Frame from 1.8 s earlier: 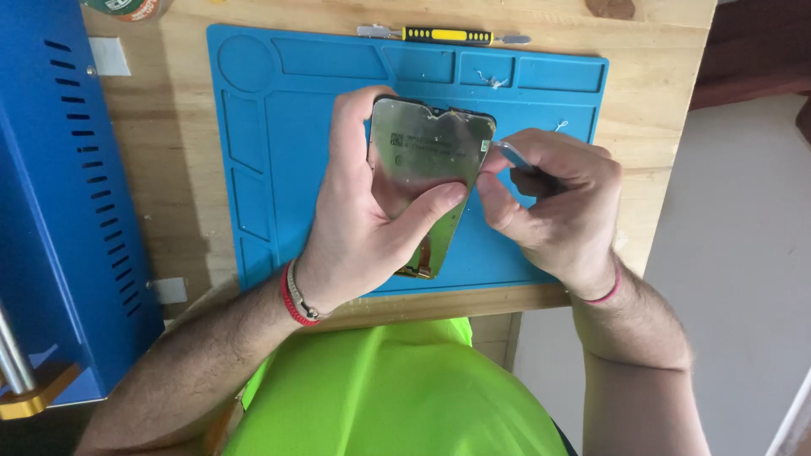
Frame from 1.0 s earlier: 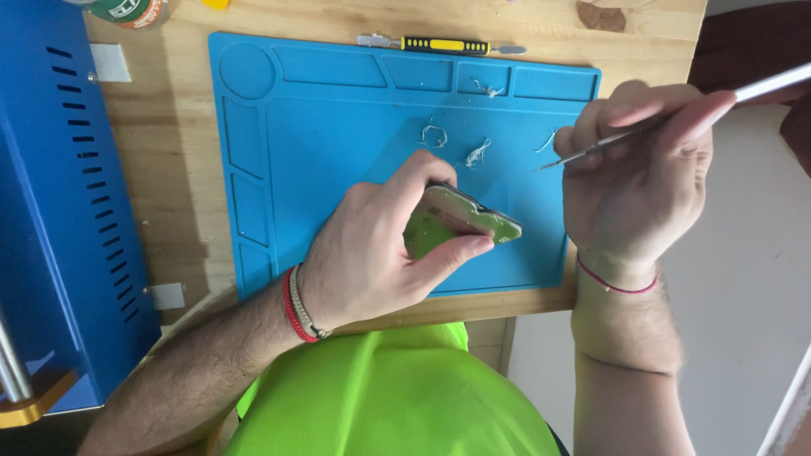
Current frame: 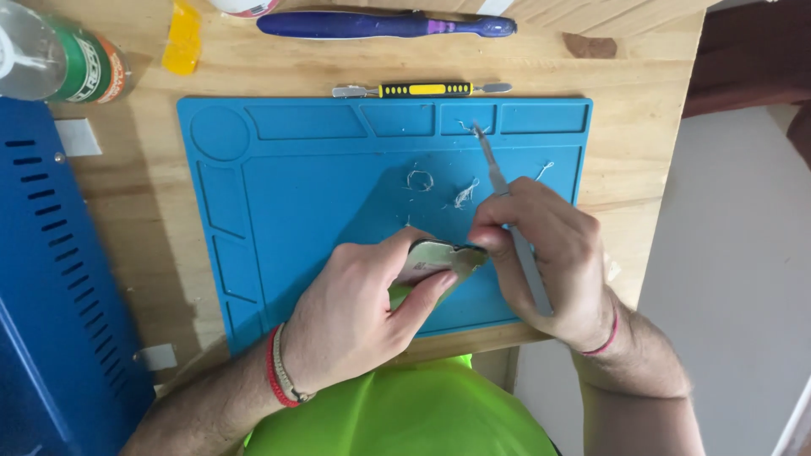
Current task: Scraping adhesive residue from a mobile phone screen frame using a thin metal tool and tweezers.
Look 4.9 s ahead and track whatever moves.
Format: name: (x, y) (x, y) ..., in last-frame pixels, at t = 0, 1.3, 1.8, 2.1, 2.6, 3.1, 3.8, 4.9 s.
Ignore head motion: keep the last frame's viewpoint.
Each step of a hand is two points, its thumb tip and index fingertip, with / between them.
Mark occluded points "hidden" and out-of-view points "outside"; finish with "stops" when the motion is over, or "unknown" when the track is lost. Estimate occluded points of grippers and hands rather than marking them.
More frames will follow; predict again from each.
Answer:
phone screen panel: (435, 266) (415, 277) (413, 261) (413, 265) (413, 273) (422, 302) (425, 276) (428, 277)
metal scalpel: (513, 222) (518, 239) (465, 216) (465, 214) (533, 168) (566, 190) (503, 240) (499, 234)
left hand: (453, 281)/(441, 262) (442, 283)/(438, 264) (427, 270)/(410, 269) (432, 277)/(421, 259) (436, 279)/(421, 263) (445, 307)/(437, 281) (448, 283)/(442, 266) (452, 288)/(449, 267)
right hand: (483, 226)/(479, 234) (463, 255)/(466, 254) (446, 235)/(452, 233) (452, 229)/(459, 237) (510, 189)/(507, 197) (507, 196)/(500, 192) (451, 257)/(448, 249) (466, 253)/(451, 255)

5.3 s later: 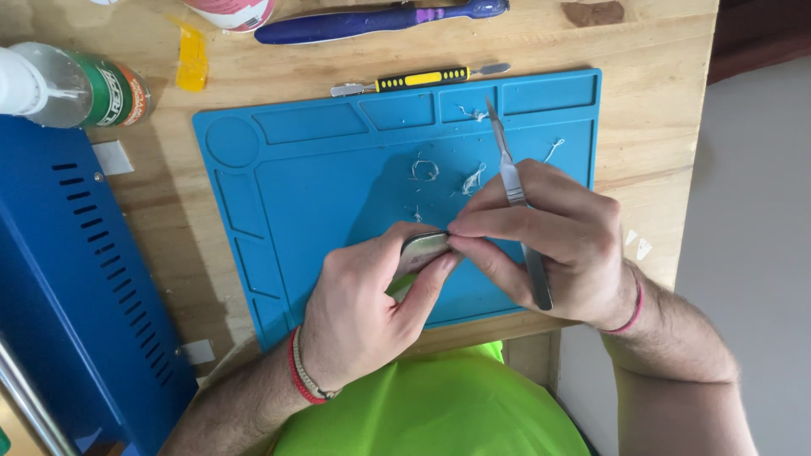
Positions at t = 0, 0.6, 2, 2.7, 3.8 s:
phone screen panel: (424, 256) (429, 274) (452, 318) (446, 322) (441, 318)
metal scalpel: (518, 205) (542, 195) (594, 209) (576, 196) (599, 212)
left hand: (453, 262)/(441, 244) (455, 267)/(439, 246) (474, 303)/(468, 309) (471, 297)/(447, 316) (465, 294)/(443, 313)
right hand: (450, 238)/(456, 230) (493, 238)/(480, 209) (517, 246)/(486, 239) (492, 256)/(500, 232) (493, 254)/(499, 257)

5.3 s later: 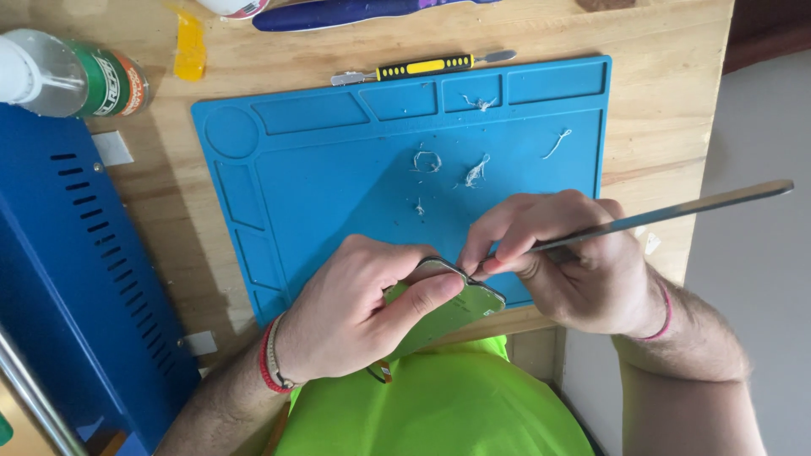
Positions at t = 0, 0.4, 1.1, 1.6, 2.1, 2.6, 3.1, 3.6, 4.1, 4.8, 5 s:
metal scalpel: (623, 224) (647, 230) (631, 209) (636, 208) (631, 207) (625, 213) (610, 216) (587, 240) (613, 229) (622, 224) (609, 231)
left hand: (458, 284)/(420, 303) (459, 279)/(440, 296) (457, 281)/(426, 305) (453, 277)/(418, 308) (451, 275)/(415, 303) (453, 275)/(419, 302) (451, 283)/(410, 303) (449, 288)/(404, 313) (452, 291)/(416, 313) (452, 288)/(427, 311) (451, 286)/(410, 313)
right hand: (507, 252)/(493, 271) (517, 256)/(505, 268) (508, 262)/(505, 264) (506, 257)/(503, 269) (506, 255)/(502, 266) (503, 261)/(505, 252) (503, 261)/(496, 272) (508, 278)/(488, 286) (507, 271)/(498, 276) (514, 266)/(499, 273) (508, 273)/(496, 278)

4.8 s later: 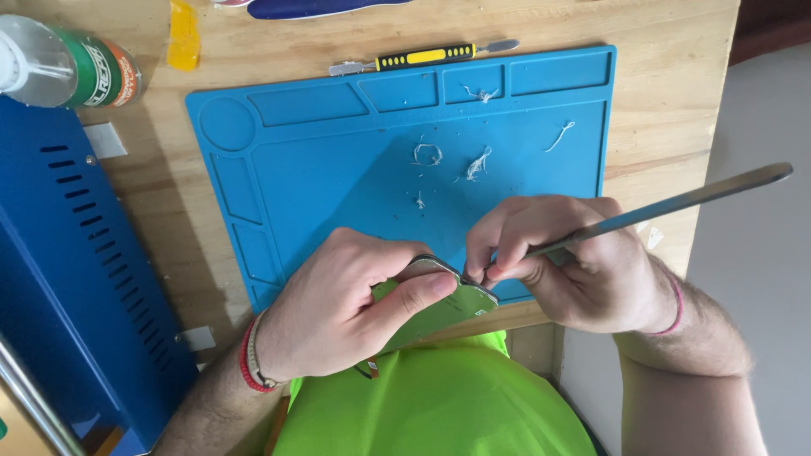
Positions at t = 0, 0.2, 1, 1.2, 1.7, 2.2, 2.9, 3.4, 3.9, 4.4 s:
phone screen panel: (428, 308) (428, 308) (427, 304) (426, 304) (433, 281) (443, 292) (455, 322) (449, 315) (449, 317) (397, 205)
metal scalpel: (627, 219) (614, 226) (612, 223) (617, 213) (655, 167) (662, 215) (629, 221) (625, 231) (613, 229) (672, 147)
left hand: (453, 284)/(427, 307) (452, 282)/(410, 309) (450, 281)/(407, 304) (448, 282)/(427, 300) (445, 280)/(441, 281) (450, 303)/(464, 286) (469, 314)/(448, 318) (469, 306)/(429, 314) (470, 304)/(422, 314) (366, 189)/(366, 170)
right hand: (516, 262)/(501, 268) (510, 269)/(497, 273) (508, 263)/(496, 265) (506, 257)/(497, 254) (506, 239)/(543, 205) (522, 247)/(537, 229) (505, 275)/(500, 269) (501, 268)/(486, 275) (496, 271)/(497, 265) (557, 203)/(567, 181)

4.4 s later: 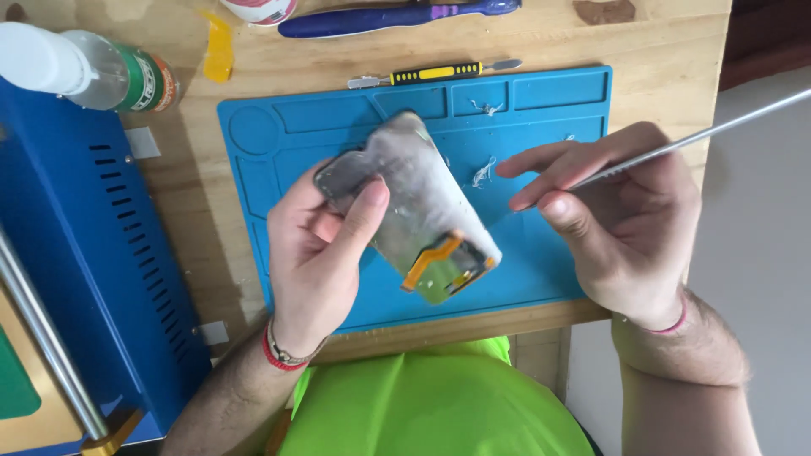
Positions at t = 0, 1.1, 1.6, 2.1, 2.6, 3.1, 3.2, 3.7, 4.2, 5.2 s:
phone screen panel: (408, 205) (454, 279) (426, 276) (426, 276) (422, 269) (418, 297) (419, 297) (423, 291) stops
metal scalpel: (659, 152) (658, 143) (642, 165) (645, 178) (625, 176) (658, 183) (657, 186) (648, 183) (641, 172) (606, 160)
left hand: (380, 190)/(381, 173) (482, 264)/(463, 234) (459, 257)/(452, 238) (459, 251)/(448, 239) (459, 252)/(446, 237) (447, 267)/(434, 245) (448, 265)/(434, 243) (458, 272)/(444, 247) stops
right hand: (556, 202)/(565, 184) (546, 210)/(559, 194) (532, 222)/(550, 207) (526, 225)/(541, 211) (522, 238)/(521, 228) (547, 257)/(560, 222) (549, 261)/(557, 224) (538, 254)/(550, 225) (529, 249)/(543, 225) (525, 240)/(533, 214)

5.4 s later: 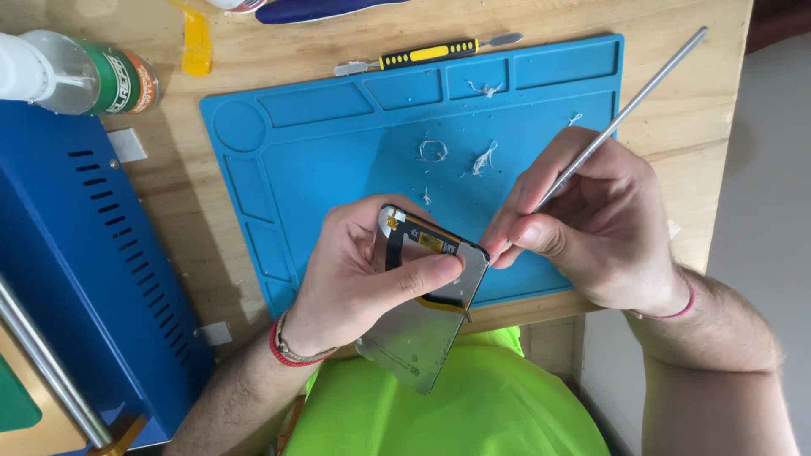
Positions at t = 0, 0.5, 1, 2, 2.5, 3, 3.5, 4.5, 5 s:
phone screen panel: (422, 294) (400, 274) (423, 304) (438, 305) (441, 301) (442, 303) (404, 277) (415, 259) (411, 249)
metal scalpel: (598, 141) (681, 122) (629, 331) (564, 328) (541, 329) (541, 317) (591, 260) (596, 273) (545, 270)
left hand: (458, 270)/(441, 250) (440, 263)/(436, 256) (455, 303)/(441, 285) (474, 299)/(452, 290) (466, 314)/(456, 303) (470, 296)/(455, 290) (438, 264)/(424, 251) (456, 251)/(439, 231) (449, 239)/(439, 223)
right hand: (519, 235)/(527, 206) (566, 178)/(589, 196) (508, 287)/(511, 275) (522, 261)/(503, 274) (521, 263)/(515, 285) (530, 244)/(519, 271) (525, 185)/(516, 189) (483, 225)/(480, 222) (473, 208)/(481, 215)

